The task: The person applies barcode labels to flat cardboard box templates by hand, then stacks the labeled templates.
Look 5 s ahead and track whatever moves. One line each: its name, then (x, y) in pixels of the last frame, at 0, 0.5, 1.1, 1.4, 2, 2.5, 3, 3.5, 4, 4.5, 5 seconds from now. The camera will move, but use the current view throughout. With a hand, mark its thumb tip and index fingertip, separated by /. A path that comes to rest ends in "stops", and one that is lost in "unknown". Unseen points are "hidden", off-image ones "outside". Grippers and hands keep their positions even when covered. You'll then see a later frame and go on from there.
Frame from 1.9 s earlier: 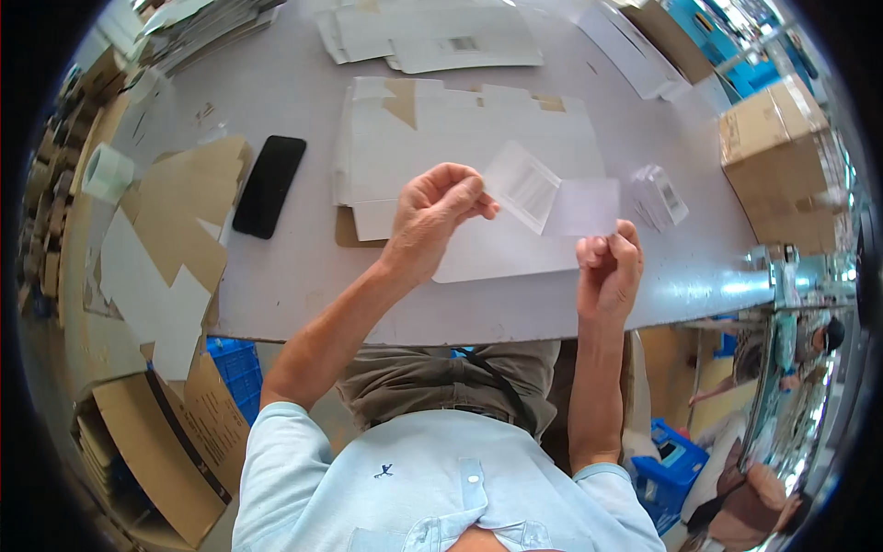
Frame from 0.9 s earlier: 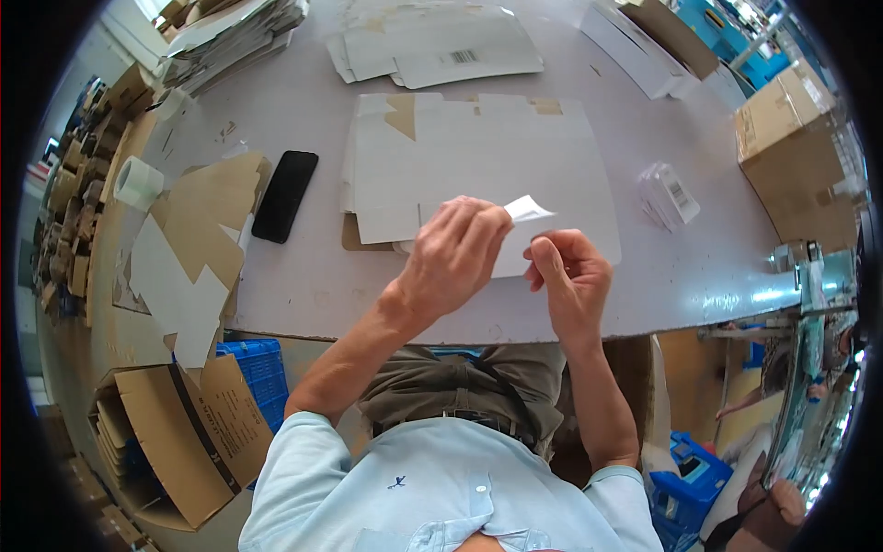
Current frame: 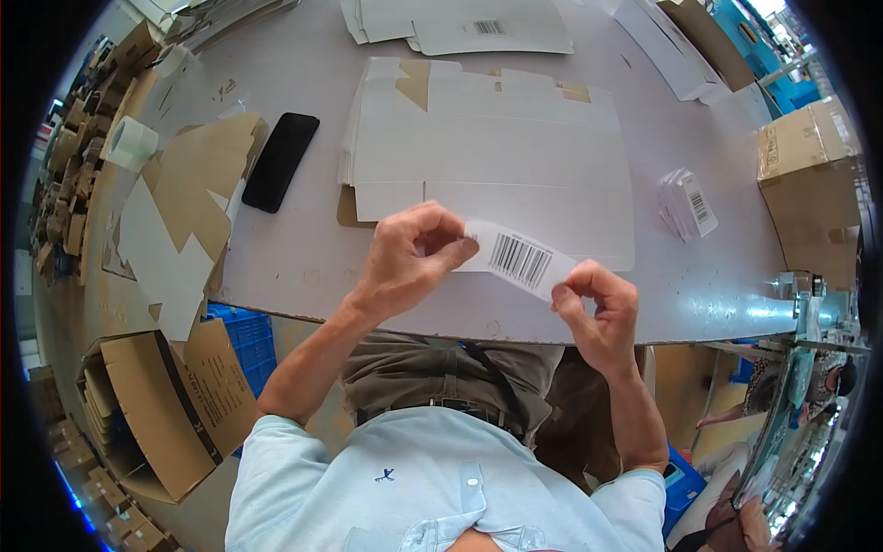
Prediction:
white barcode label: (520, 259) (533, 231) (523, 216) (521, 216) (521, 217) (521, 217) (502, 199) (477, 16) stops
flat white box template: (497, 159) (497, 159) (497, 159) (497, 159) (497, 159) (503, 160) (501, 104) (459, 7) (465, 6) stops
left hand: (474, 245)/(465, 222) (486, 226)/(479, 229) (486, 210)/(477, 215) (477, 210)/(463, 215) (470, 280)/(497, 226) (469, 278)/(489, 229) (332, 128)/(315, 96) outside (448, 49)/(454, 17) (471, 77)/(480, 50) (490, 179)/(495, 169)
right hand: (563, 283)/(564, 290) (569, 235)/(583, 246) (551, 212)/(566, 226) (557, 215)/(576, 228) (577, 275)/(600, 215) (561, 126)/(573, 91) (641, 67)/(653, 50) (672, 189)/(682, 172) (702, 272)/(714, 259) (695, 221)/(702, 218) (698, 221)/(700, 226)

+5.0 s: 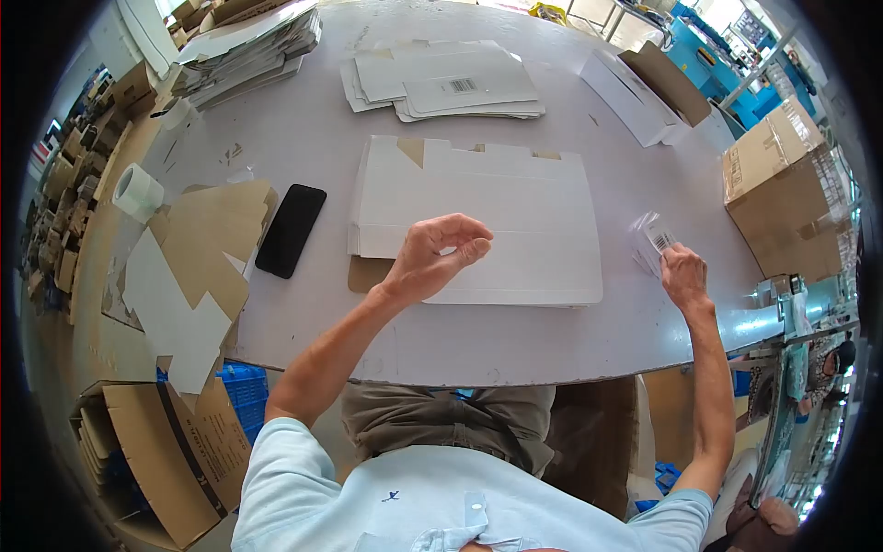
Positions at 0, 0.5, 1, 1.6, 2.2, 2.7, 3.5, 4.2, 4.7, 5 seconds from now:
white barcode label: (660, 240) (562, 235) (488, 230) (466, 228) (475, 223) (476, 226) (475, 233) (477, 235) stops
left hand: (485, 247)/(488, 239) (469, 224)/(495, 249) (464, 236)/(467, 237) (471, 248)/(472, 230) (452, 237)/(462, 234) (456, 242)/(463, 246) (463, 243)/(463, 256) (464, 245)/(468, 258) stops
right hand: (666, 257)/(668, 261) (602, 243)/(593, 227) (550, 231)/(546, 228) (500, 236)/(500, 242) (474, 247)/(465, 243) (475, 250)/(472, 252) (479, 253)/(475, 256) (484, 255)/(481, 259) stops

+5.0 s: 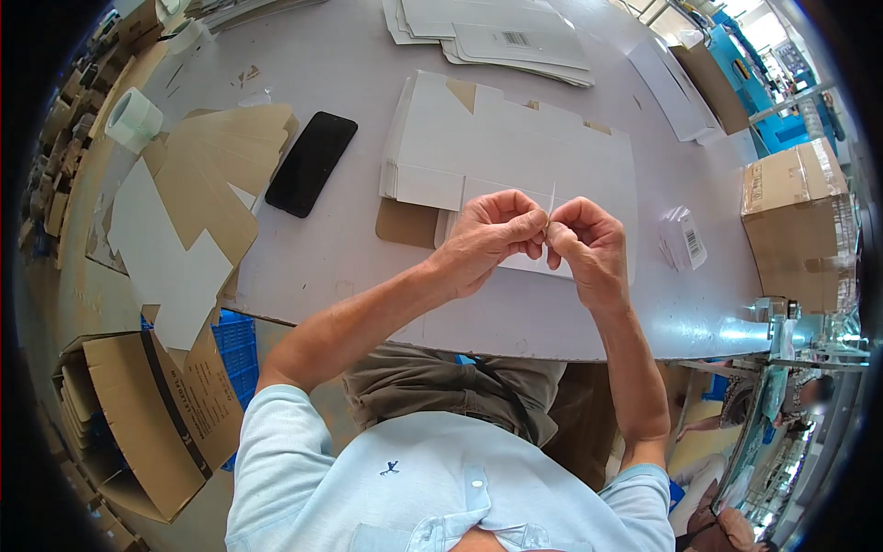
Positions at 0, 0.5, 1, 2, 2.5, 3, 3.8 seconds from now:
left hand: (540, 213)/(538, 225) (534, 215)/(534, 226) (535, 214)/(535, 226) (537, 214)/(534, 225) (539, 217)/(535, 228) (536, 218)/(536, 228) (545, 234)/(551, 220)

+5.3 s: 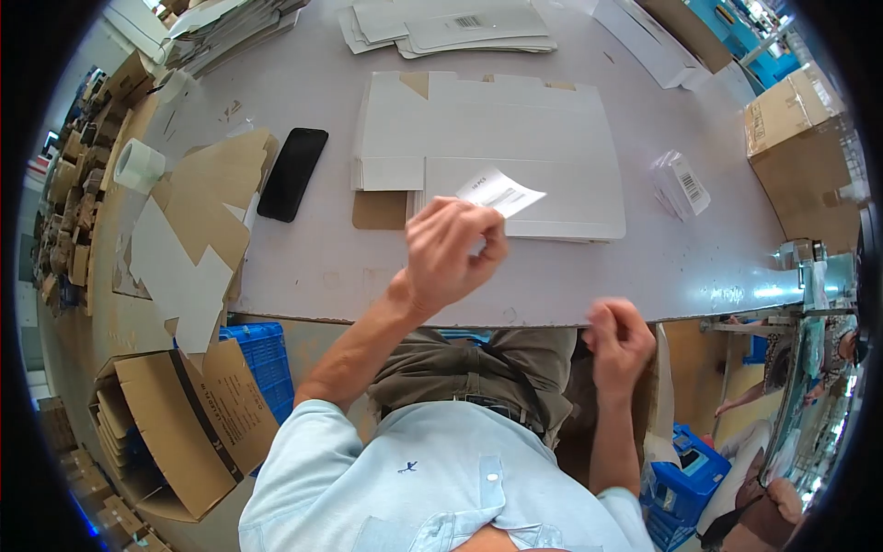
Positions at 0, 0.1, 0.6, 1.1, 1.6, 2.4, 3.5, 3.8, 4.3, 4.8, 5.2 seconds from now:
white barcode label: (499, 195) (511, 206) (515, 220) (526, 190) (518, 184) (516, 188) (516, 188) (511, 187) (548, 147) outside (471, 34)
flat white box template: (490, 152) (490, 152) (490, 152) (490, 152) (490, 152) (490, 152) (490, 152) (488, 149) (524, 108) outside (452, 13)
left hand: (489, 215)/(491, 213) (505, 227)/(509, 230) (485, 246)/(464, 210) (478, 188)/(476, 191) (478, 180)/(472, 184) (469, 190)/(459, 193) (465, 246)/(484, 221) (463, 236)/(474, 219) (429, 216)/(423, 194) (320, 17)/(320, 34) (374, 5)/(340, 24)
right hand: (603, 305)/(597, 311) (562, 262)/(556, 270) (549, 244)/(547, 253) (558, 203)/(565, 215) (544, 183)/(557, 200) (568, 192)/(586, 194) (621, 205)/(641, 179) (607, 179)/(625, 149) (666, 145)/(665, 132) outside (536, 15)/(564, 11)

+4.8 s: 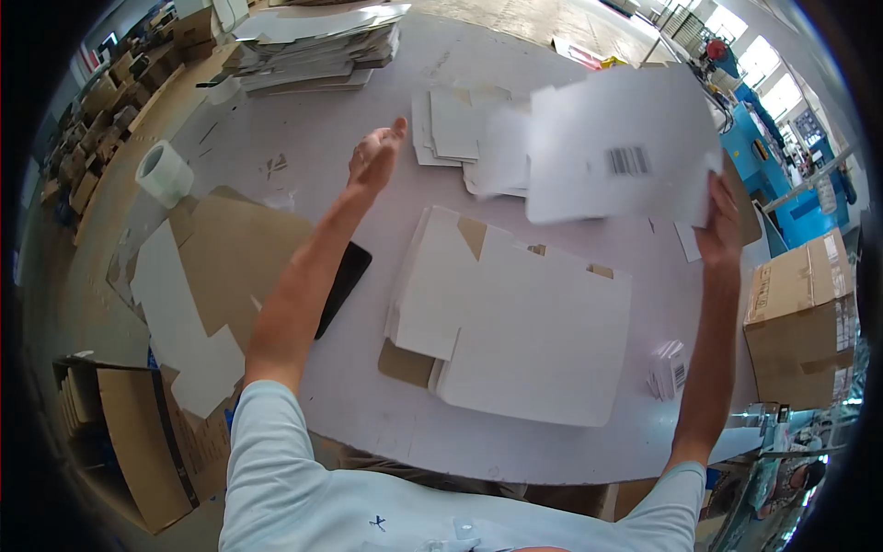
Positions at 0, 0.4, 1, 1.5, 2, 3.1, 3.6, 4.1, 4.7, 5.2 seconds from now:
white barcode label: (625, 161) (535, 173) (534, 170) (530, 176) (551, 144) (551, 164) (552, 170) (553, 170) (558, 164) (550, 159)
flat white box template: (607, 142) (526, 145) (533, 146) (543, 143) (559, 101) (561, 117) (558, 125) (558, 125) (562, 120) (555, 114)
stack of labeled white box templates: (472, 141) (472, 141) (538, 147) (549, 138) (570, 95) (569, 111) (564, 120) (564, 122) (566, 119) (557, 115)
left hand: (402, 121)/(394, 132) (456, 111)/(412, 111) (473, 106)/(440, 101) (464, 110)/(426, 92) (473, 62)/(460, 41) (481, 83)/(468, 65) (480, 98)/(461, 73) (481, 102)/(462, 80) (474, 96)/(463, 83) (477, 93)/(462, 83)
right hand: (707, 178)/(699, 165) (605, 175)/(630, 174) (598, 162)/(605, 173) (609, 165)/(608, 159) (630, 168)/(632, 153) (644, 156)/(648, 143) (646, 159)/(659, 145) (637, 167)/(649, 157) (635, 168)/(640, 157) (620, 153)/(629, 150)

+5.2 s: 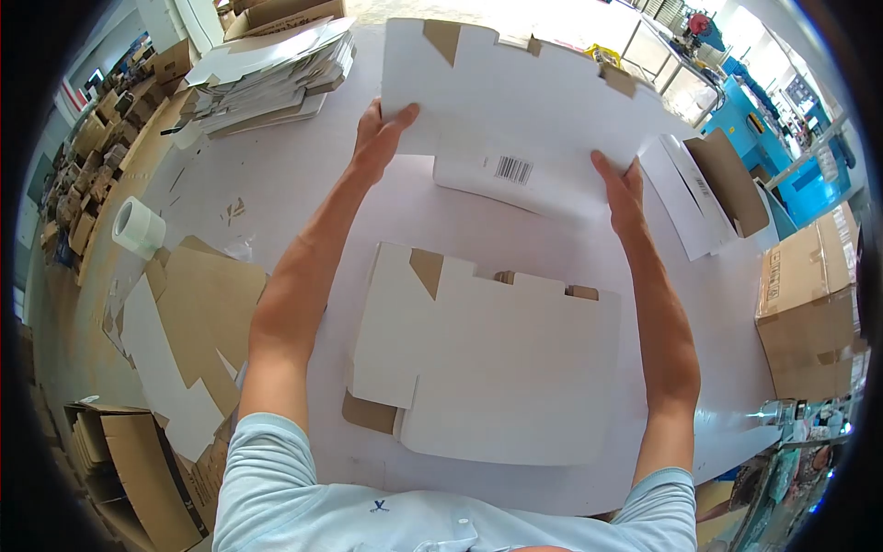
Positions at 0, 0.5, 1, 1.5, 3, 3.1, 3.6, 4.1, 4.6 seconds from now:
white barcode label: (513, 170) (509, 191) stops
flat white box template: (510, 117) (497, 166) stops
stack of labeled white box templates: (510, 119) (497, 170) stops
left hand: (416, 107)/(404, 97) (429, 143)/(404, 151) (425, 168)/(416, 154) (495, 238)/(498, 215) (410, 181)/(394, 152) (400, 156)/(376, 143) (425, 143)/(394, 130) (412, 141)/(398, 144) (416, 152)/(394, 143)
right hand: (594, 152)/(607, 146) (558, 171)/(587, 180) (634, 231)/(638, 224) (547, 229)/(541, 211) (595, 258)/(611, 233) (576, 216)/(602, 199) (558, 203)/(597, 186) (556, 199)/(594, 193) (577, 187)/(579, 191)

